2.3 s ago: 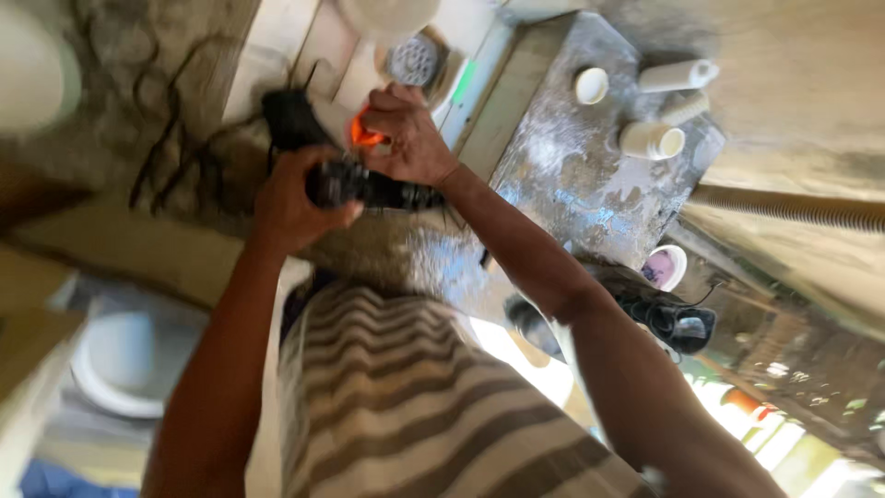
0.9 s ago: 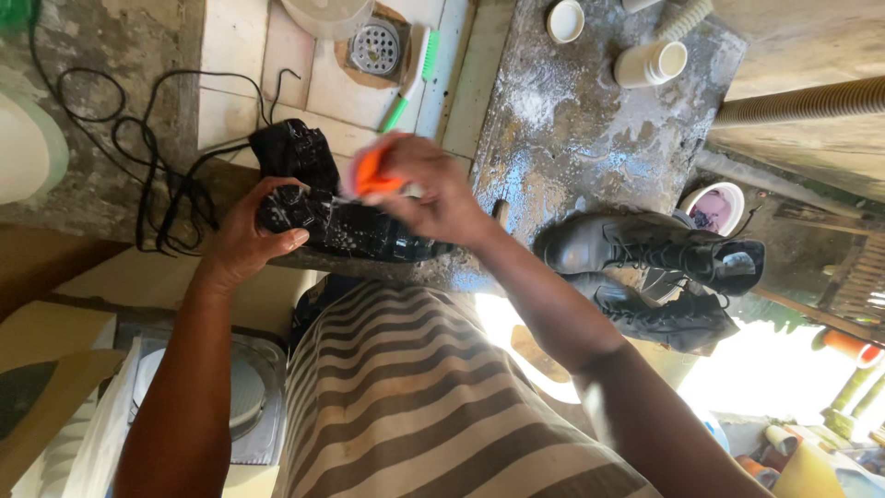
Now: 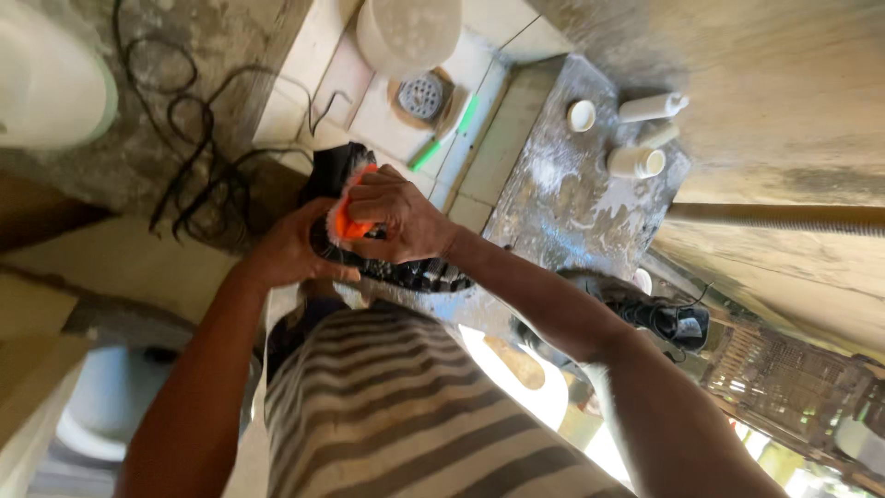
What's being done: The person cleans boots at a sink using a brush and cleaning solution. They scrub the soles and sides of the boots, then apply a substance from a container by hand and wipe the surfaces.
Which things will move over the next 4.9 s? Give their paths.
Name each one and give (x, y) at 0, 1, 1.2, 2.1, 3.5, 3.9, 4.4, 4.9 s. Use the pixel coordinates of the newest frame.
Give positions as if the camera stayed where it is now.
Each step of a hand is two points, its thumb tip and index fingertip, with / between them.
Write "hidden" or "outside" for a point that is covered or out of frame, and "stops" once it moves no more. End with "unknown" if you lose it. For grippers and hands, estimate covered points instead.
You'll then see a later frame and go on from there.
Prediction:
black boot: (362, 246) (378, 232) (377, 224) (351, 213) (346, 218) (338, 189) (426, 222) (356, 209)
orange scrub brush: (354, 208) (379, 162) (401, 136) (381, 215) (361, 220) (343, 210) (327, 173) (338, 197)
left hand: (357, 262)/(353, 188) (354, 271)/(356, 206) (352, 271)/(355, 207) (347, 276)/(349, 205) (359, 270)/(353, 194) (361, 271)/(352, 201) (375, 259)/(353, 201) (380, 263)/(357, 207)
right hand: (354, 220)/(361, 213) (368, 186)/(372, 179) (387, 153)/(384, 147) (378, 238)/(379, 215) (343, 228)/(341, 211) (345, 225)/(357, 209) (342, 199)/(353, 185) (341, 201)/(353, 186)

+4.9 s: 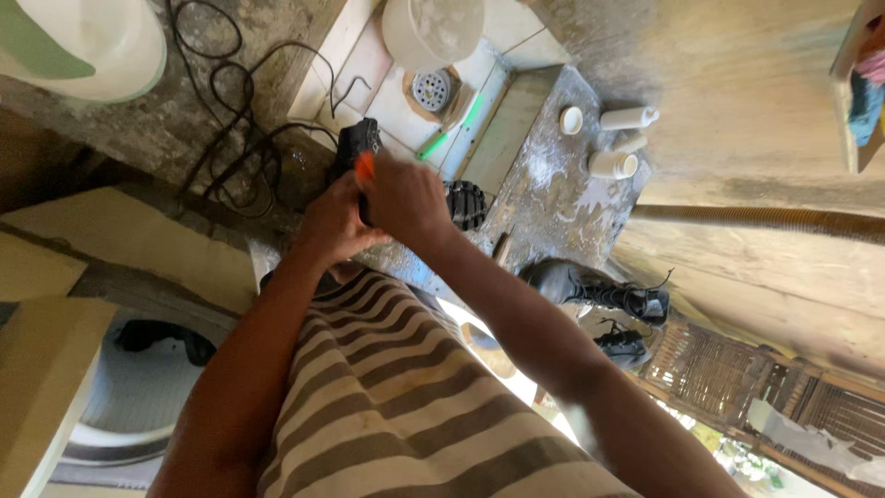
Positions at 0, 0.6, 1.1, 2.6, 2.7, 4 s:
black boot: (376, 183) (371, 145) (382, 200) (402, 168) (403, 166) (411, 173)
orange scrub brush: (365, 167) (366, 194) (402, 152) (417, 189) (409, 191) (411, 204)
right hand: (368, 172)/(381, 159) (373, 212)/(374, 192) (390, 189)/(391, 185) (405, 212)/(399, 200) (395, 218)/(392, 203) (385, 218)/(388, 195)

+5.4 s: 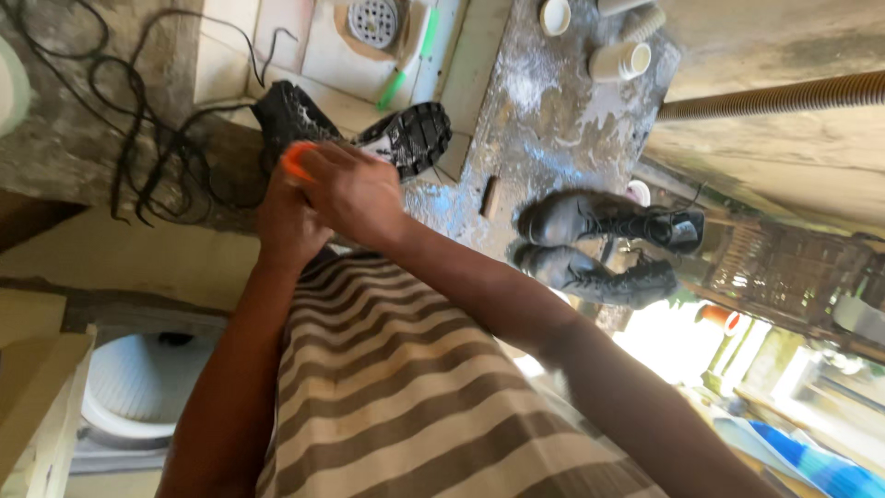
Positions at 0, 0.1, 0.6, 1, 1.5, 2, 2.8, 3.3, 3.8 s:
black boot: (353, 138) (391, 152) (350, 159) (349, 154) (335, 153) (358, 151) (463, 105) (467, 4) outside
orange scrub brush: (304, 162) (274, 129) (394, 191) (392, 173) (368, 161) (401, 102) (524, 150) stops
left hand: (352, 201)/(324, 170) (358, 219)/(323, 163) (361, 209)/(324, 157) (360, 207)/(324, 155) (363, 209)/(326, 156) (367, 202)/(334, 147) (448, 6)/outside outside outside
right hand: (318, 199)/(307, 171) (291, 141)/(309, 140) (364, 184)/(364, 169) (387, 204)/(389, 186) (391, 195)/(375, 187) (403, 108)/(406, 97) (498, 155)/(488, 129) (450, 55)/(494, 20) (447, 41)/outside

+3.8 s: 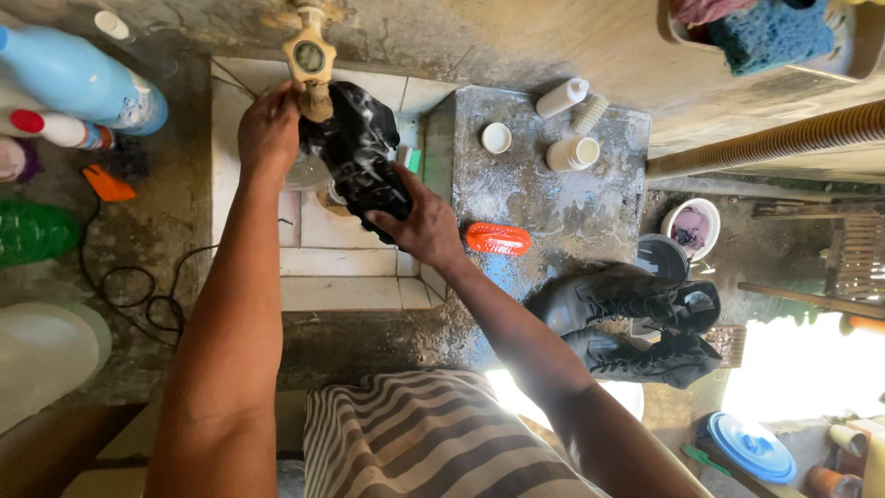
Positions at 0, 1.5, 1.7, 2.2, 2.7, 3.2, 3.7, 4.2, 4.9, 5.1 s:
black boot: (357, 159) (373, 200) (387, 224) (364, 275) (348, 288) (345, 284) (315, 309) (302, 314) (306, 322) (303, 321)
orange scrub brush: (496, 238) (496, 238) (496, 238) (496, 238) (496, 238) (496, 238) (496, 238) (490, 210) hidden hidden
left hand: (292, 92)/(299, 95) (351, 152)/(356, 110) (374, 184)/(381, 144) (361, 207)/(366, 177) (321, 249)/(316, 217) (370, 296)/(316, 246) (330, 314)/(282, 283) (320, 330)/(273, 292) stops
right hand: (367, 217)/(396, 160) (383, 263)/(390, 218) (385, 294)/(393, 240) (370, 360)/(368, 288) (360, 367)/(354, 301) (353, 370)/(348, 303) (409, 275)/(410, 245) (486, 230)/(495, 207) unknown

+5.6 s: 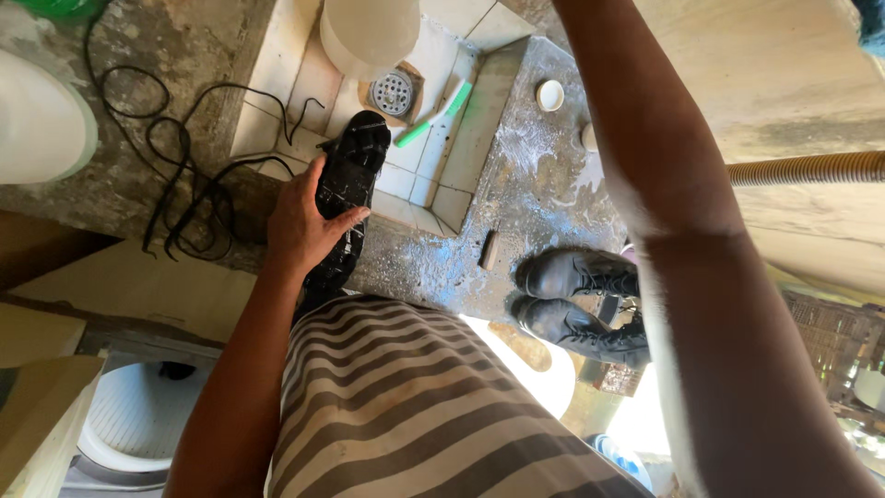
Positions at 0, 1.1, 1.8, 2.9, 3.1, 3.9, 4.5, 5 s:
black boot: (346, 194) (344, 206) (346, 210) (348, 212) (349, 217) (342, 202) stops
orange scrub brush: hidden (366, 185) (353, 177) (338, 172) (315, 167) (279, 141) (320, 3) (295, 137)
left hand: (366, 214)/(320, 157) (372, 220)/(321, 183) (378, 223)/(323, 192) (374, 224)/(322, 189) (373, 220)/(326, 185) (373, 213)/(318, 190) (372, 210)/(315, 189) (371, 207)/(315, 182)

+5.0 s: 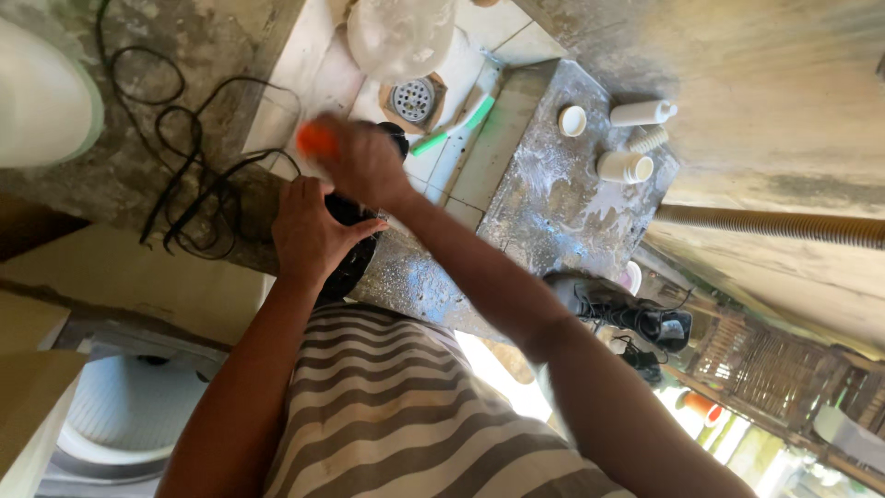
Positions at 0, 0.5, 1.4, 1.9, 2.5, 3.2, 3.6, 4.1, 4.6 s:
black boot: (354, 210) (362, 176) (363, 199) (366, 206) (381, 174) (371, 193) (368, 200) (365, 184) (367, 186)
orange scrub brush: (317, 141) (420, 174) (381, 176) (430, 201) (435, 251) (413, 195) (414, 207) (417, 174) (411, 195)
left hand: (380, 226)/(329, 191) (384, 222)/(334, 187) (388, 227)/(340, 192) (388, 232)/(357, 176) (379, 227)/(392, 196) (363, 240)/(357, 185) stops
right hand: (330, 147)/(334, 120) (397, 200)/(399, 188) (359, 178)/(362, 159) (418, 200)/(425, 182) (438, 236)/(436, 225) (406, 201)/(417, 185) (398, 198)/(410, 180) (411, 197)/(415, 176) (408, 197)/(401, 178)

